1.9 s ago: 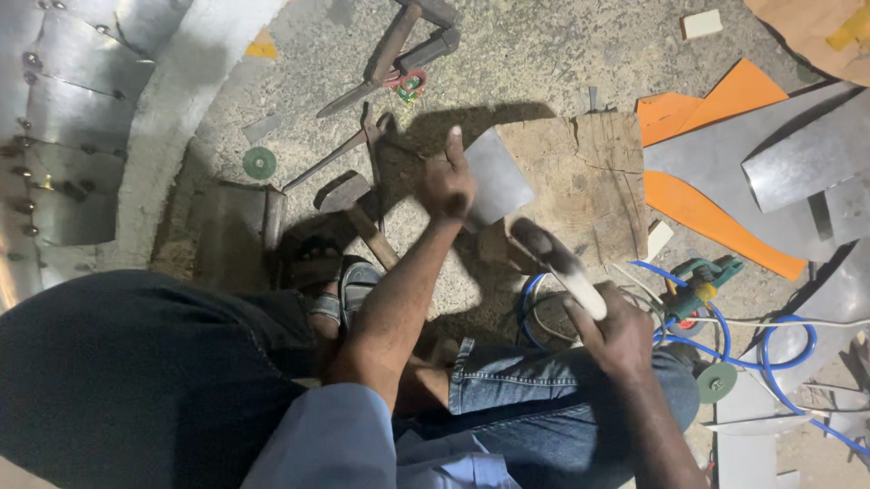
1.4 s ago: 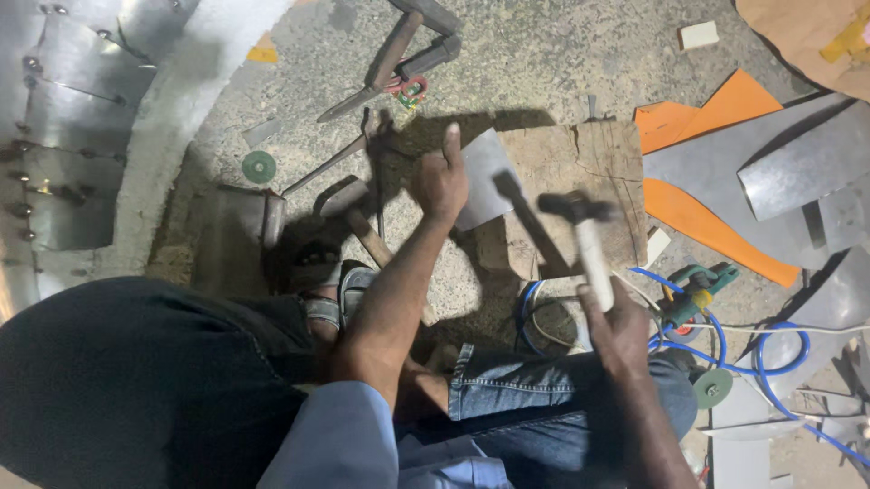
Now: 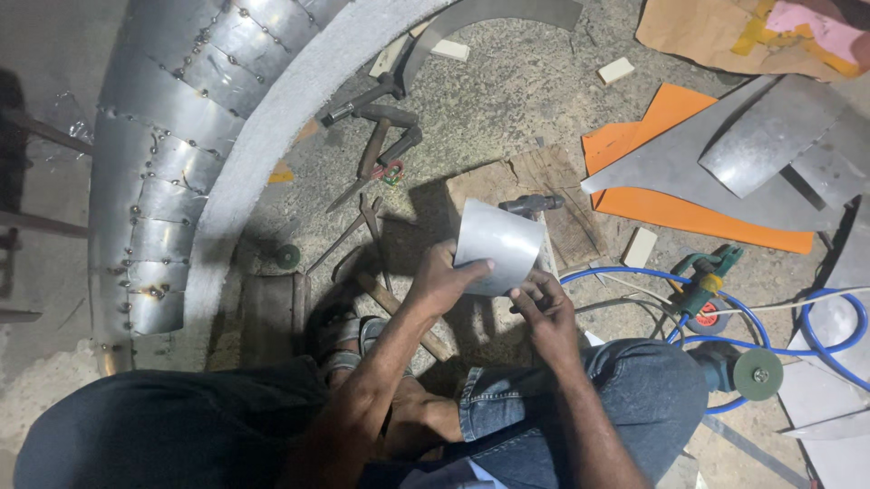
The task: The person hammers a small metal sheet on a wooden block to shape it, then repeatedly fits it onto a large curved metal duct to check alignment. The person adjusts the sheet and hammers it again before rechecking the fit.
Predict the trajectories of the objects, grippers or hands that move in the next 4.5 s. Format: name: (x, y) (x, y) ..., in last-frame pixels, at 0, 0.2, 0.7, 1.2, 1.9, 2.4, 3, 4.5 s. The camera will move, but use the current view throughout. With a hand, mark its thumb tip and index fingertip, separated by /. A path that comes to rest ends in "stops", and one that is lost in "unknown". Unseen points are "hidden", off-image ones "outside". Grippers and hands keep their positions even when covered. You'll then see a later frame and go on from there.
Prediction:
small curved metal sheet: (499, 246) (487, 253) (493, 249) (474, 260) (506, 278) (495, 254) (412, 213) (462, 249)
ball-peen hammer with white handle: (545, 242) (545, 242) (545, 242) (545, 242) (545, 242) (545, 242) (543, 256) (555, 214)
left hand: (491, 266)/(488, 255) (463, 226)/(467, 227) (482, 280)/(479, 274) (426, 217)/(447, 225) (452, 222)/(480, 231) (469, 276)/(458, 274) (390, 219)/(401, 218) (463, 255)/(468, 262)
right hand: (516, 294)/(520, 274) (509, 293)/(514, 274) (514, 289)/(520, 269) (506, 291)/(507, 274) (524, 282)/(514, 268) (523, 265)/(539, 234) (536, 300)/(532, 311) (573, 271)/(588, 277)

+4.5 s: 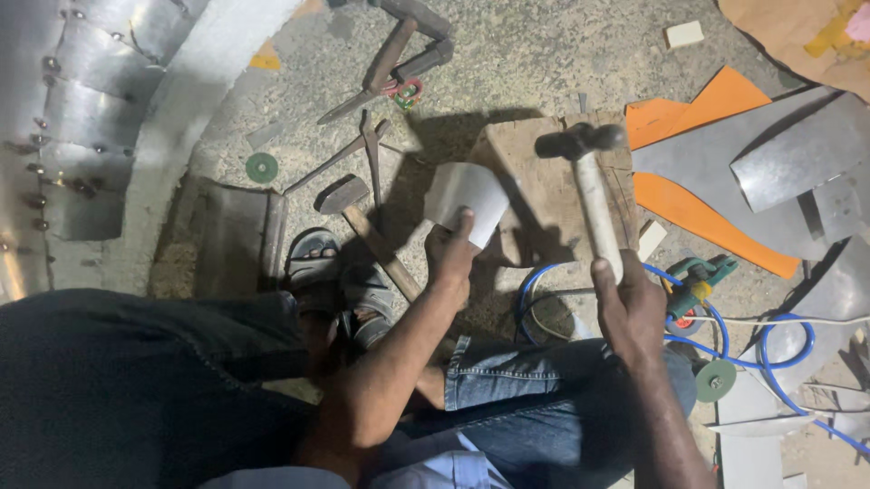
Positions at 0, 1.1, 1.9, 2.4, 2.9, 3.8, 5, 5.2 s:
small curved metal sheet: (466, 201) (462, 202) (430, 169) (474, 160) (367, 203) (190, 337) (112, 149) (117, 144)
ball-peen hammer with white handle: (593, 194) (545, 227) (575, 212) (583, 235) (583, 235) (583, 235) hidden hidden
left hand: (468, 209)/(467, 216) (462, 209)/(471, 215) (405, 186)/(420, 185) (439, 180)/(440, 155) outside (223, 353)/(102, 284) (111, 193)/(169, 147) (95, 162)/(140, 134)
right hand: (596, 262)/(604, 270) (572, 274)/(591, 280) (575, 268)/(607, 253) (501, 223)/(494, 195) (381, 207)/(378, 205) (222, 376)/(209, 364) (299, 265)/(305, 254) (305, 271)/(312, 258)

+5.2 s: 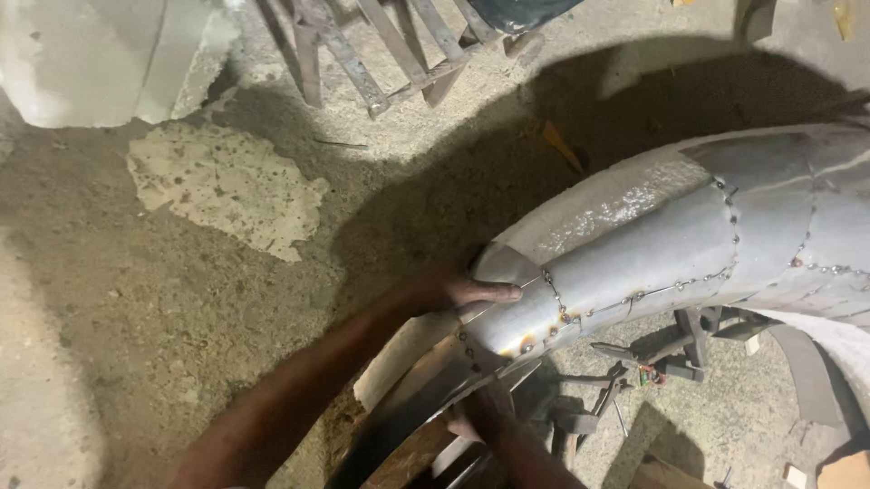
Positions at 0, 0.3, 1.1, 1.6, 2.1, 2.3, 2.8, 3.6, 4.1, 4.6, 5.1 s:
left hand: (510, 295)/(499, 256) (514, 283)/(490, 242) (510, 292)/(480, 240) (516, 296)/(485, 237) (523, 295)/(491, 237) (526, 292)/(496, 231) (527, 296)/(496, 235) (523, 292)/(495, 239) (521, 295)/(495, 234) (516, 277)/(492, 236) (518, 296)/(492, 237)
right hand: (449, 412)/(456, 399) (449, 414)/(454, 396) (447, 414)/(456, 399) (448, 419)/(456, 398) (457, 427)/(449, 379) (462, 418)/(459, 385) (458, 419)/(452, 376) (458, 416)/(456, 379) (453, 406)/(452, 380) stops

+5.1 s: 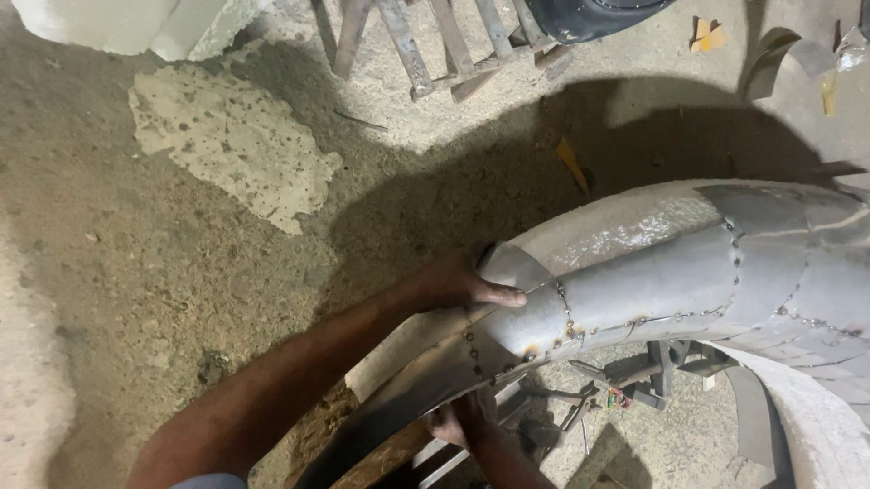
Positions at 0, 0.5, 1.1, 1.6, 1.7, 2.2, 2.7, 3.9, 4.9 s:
left hand: (521, 304)/(497, 242) (522, 305)/(501, 250) (514, 289)/(507, 254) (503, 265)/(505, 257) (504, 263)/(506, 256) (510, 264)/(514, 261) (508, 271)/(507, 264) (497, 306)/(497, 251) (519, 279)/(504, 253)
right hand: (427, 404)/(425, 380) (422, 406)/(424, 379) (426, 405)/(433, 386) (431, 404)/(438, 383) (435, 405)/(442, 383) (439, 402)/(447, 384) (438, 407)/(444, 384) (432, 409)/(440, 382) (433, 403)/(440, 376)

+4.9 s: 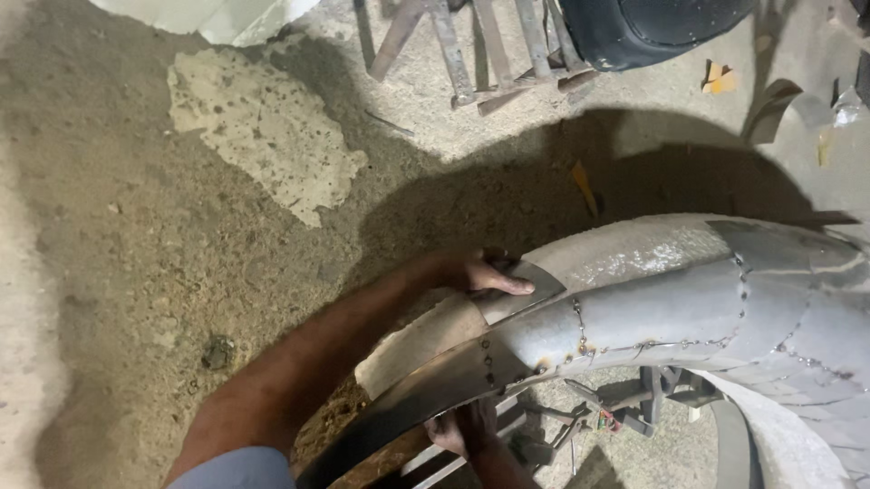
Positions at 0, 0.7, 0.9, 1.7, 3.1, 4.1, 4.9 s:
small curved metal sheet: (519, 291) (535, 288) (537, 286) (523, 290) (516, 289) (469, 287) (490, 289)
left hand: (529, 293)/(512, 266) (544, 312)/(522, 261) (552, 307)/(527, 260) (535, 306)/(514, 271) (520, 321)/(505, 261) (470, 292)/(459, 270) (491, 313)/(486, 260)
right hand: (426, 410)/(435, 384) (444, 411)/(453, 387) (447, 412)/(452, 385) (434, 411)/(440, 386) (427, 406)/(430, 377) (396, 405)/(405, 402) (409, 394)/(415, 395)

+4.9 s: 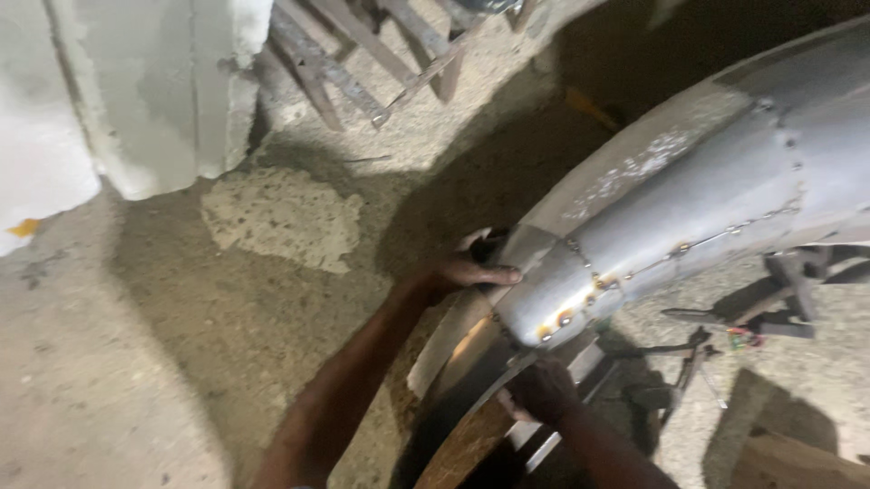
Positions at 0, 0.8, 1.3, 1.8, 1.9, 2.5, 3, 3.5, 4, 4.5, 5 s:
small curved metal sheet: (519, 258) (527, 249) (528, 251) (533, 252) (534, 251) (546, 249) (556, 244) (564, 238) (545, 242) (463, 222) (484, 286)
left hand: (520, 282)/(511, 231) (526, 288)/(504, 228) (525, 290)/(505, 231) (525, 289)/(509, 232) (525, 289)/(510, 231) (534, 283)/(514, 234) (548, 247)/(542, 230) (555, 245)/(541, 219) (541, 241)/(537, 223) (458, 189)/(489, 197) (410, 231)/(495, 214)
right hand: (507, 378)/(513, 378) (507, 383)/(506, 364) (509, 383)/(515, 378) (514, 385)/(515, 369) (513, 384)/(512, 365) (526, 385)/(521, 353) (529, 379)/(535, 359) (536, 380)/(538, 349) (536, 383)/(535, 362) (522, 376)/(518, 353) (483, 375)/(481, 365)

